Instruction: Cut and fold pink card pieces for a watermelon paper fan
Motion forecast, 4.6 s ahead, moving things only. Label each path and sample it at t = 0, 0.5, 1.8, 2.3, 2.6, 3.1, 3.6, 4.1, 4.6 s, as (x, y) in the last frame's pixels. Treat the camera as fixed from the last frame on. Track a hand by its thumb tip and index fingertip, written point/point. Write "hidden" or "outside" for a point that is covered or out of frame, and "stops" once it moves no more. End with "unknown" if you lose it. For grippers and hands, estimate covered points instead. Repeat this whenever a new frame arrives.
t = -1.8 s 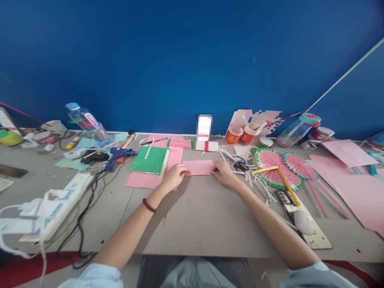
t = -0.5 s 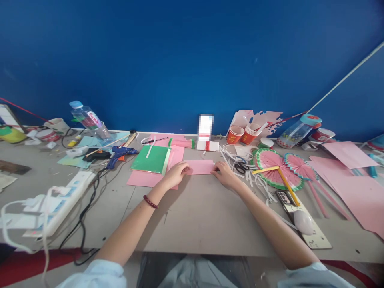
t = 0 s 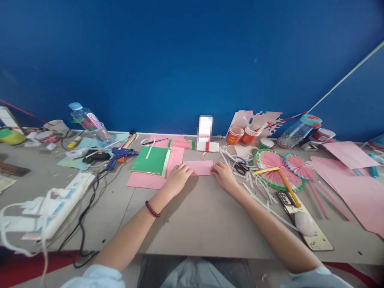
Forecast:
left hand: (185, 175)/(192, 175) (189, 180)/(194, 181) (200, 187)/(200, 180) (198, 186)/(200, 177) (196, 184)/(200, 178) (194, 175)/(196, 176) (196, 175)/(197, 176) (197, 175)/(198, 177) (193, 170)/(196, 169)
right hand: (212, 172)/(211, 173) (212, 178)/(209, 179) (206, 187)/(204, 176) (205, 188)/(203, 175) (206, 188)/(203, 174) (208, 179)/(207, 176) (210, 173)/(207, 174) (206, 175)/(204, 174) (210, 172)/(209, 174)

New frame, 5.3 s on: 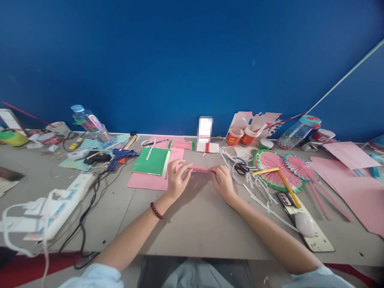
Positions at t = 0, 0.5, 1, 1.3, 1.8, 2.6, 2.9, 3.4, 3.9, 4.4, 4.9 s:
pink card with green edges: (200, 170) (195, 167) (202, 184) (201, 195) (202, 182) (198, 166) (197, 169) stops
left hand: (190, 170)/(191, 167) (199, 178)/(199, 179) (197, 176)/(191, 185) (202, 182)/(194, 189) (196, 176)/(195, 178) (188, 171)/(191, 173) (189, 175)/(192, 179) stops
right hand: (213, 172)/(208, 172) (206, 181)/(201, 178) (213, 177)/(210, 169) (211, 173)/(209, 166) (213, 168)/(211, 168) (215, 171)/(210, 170) (211, 174)/(209, 175) stops

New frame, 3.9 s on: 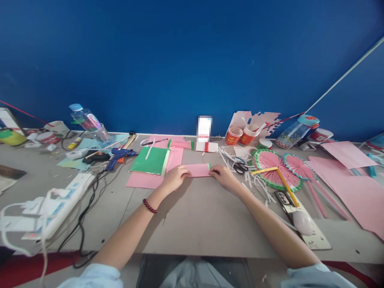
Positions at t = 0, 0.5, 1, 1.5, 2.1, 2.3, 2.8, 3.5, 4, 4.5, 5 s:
left hand: (187, 173)/(192, 176) (188, 173)/(191, 175) (188, 174)/(191, 176) (186, 173)/(191, 176) (189, 174)/(191, 177) (189, 173)/(192, 174) (188, 173)/(191, 174) (181, 175)/(191, 174) (184, 177)/(189, 180) (187, 185)/(191, 184) (195, 189)/(197, 185)
right hand: (211, 173)/(210, 175) (210, 172)/(211, 175) (210, 173)/(210, 175) (210, 174)/(210, 174) (210, 174)/(210, 174) (210, 174)/(210, 175) (210, 174)/(210, 175) (210, 174)/(211, 173) (211, 174)/(209, 175) (210, 181)/(207, 181) (206, 190)/(202, 178)

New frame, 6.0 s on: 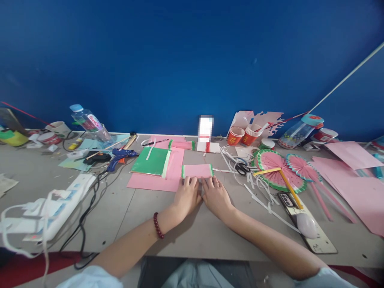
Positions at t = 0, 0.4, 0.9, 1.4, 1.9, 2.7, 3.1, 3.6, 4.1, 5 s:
left hand: (199, 193)/(198, 184) (192, 183)/(195, 181) (190, 178)/(191, 182) (197, 177)/(197, 177) (196, 174)/(195, 181) (191, 171)/(197, 168) (188, 169)/(195, 167) (186, 175)/(189, 177) (188, 172)/(190, 174) (187, 171)/(190, 174)
right hand: (206, 192)/(203, 178) (207, 189)/(203, 178) (208, 179)/(207, 177) (208, 176)/(206, 177) (205, 181)/(199, 178) (218, 171)/(212, 167) (219, 168)/(215, 167) (214, 173)/(212, 174) stops

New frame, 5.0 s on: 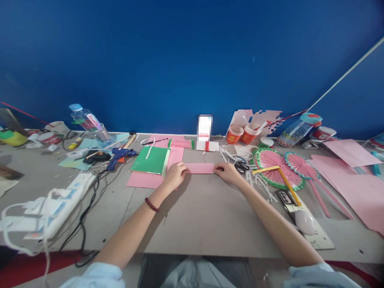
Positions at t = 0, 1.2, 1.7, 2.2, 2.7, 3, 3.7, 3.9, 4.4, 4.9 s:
left hand: (186, 170)/(190, 172) (186, 169)/(189, 172) (186, 170)/(189, 173) (186, 170)/(190, 172) (187, 173)/(192, 173) (189, 175)/(193, 177) (198, 187)/(199, 174) (199, 189)/(200, 179) (202, 189)/(201, 176) (201, 189)/(202, 175)
right hand: (215, 171)/(214, 172) (215, 171)/(214, 172) (215, 171)/(213, 172) (215, 172)/(214, 173) (215, 171)/(214, 172) (214, 171)/(210, 172) (209, 184)/(205, 173) stops

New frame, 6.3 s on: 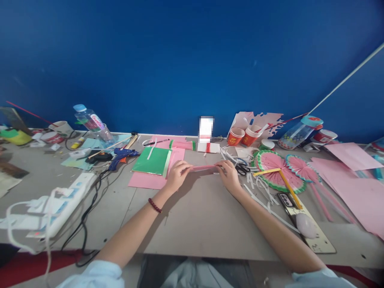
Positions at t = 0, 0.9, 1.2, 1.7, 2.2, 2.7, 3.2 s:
left hand: (191, 168)/(193, 168) (198, 173)/(198, 179) (194, 171)/(196, 174) (191, 171)/(197, 168) (189, 171)/(194, 171) (187, 174)/(190, 178) (189, 173)/(192, 175)
right hand: (219, 167)/(215, 166) (205, 185)/(199, 184) (204, 185)/(197, 183) (219, 170)/(213, 165) (216, 169)/(213, 169) (216, 174)/(212, 175) (213, 172)/(210, 174)

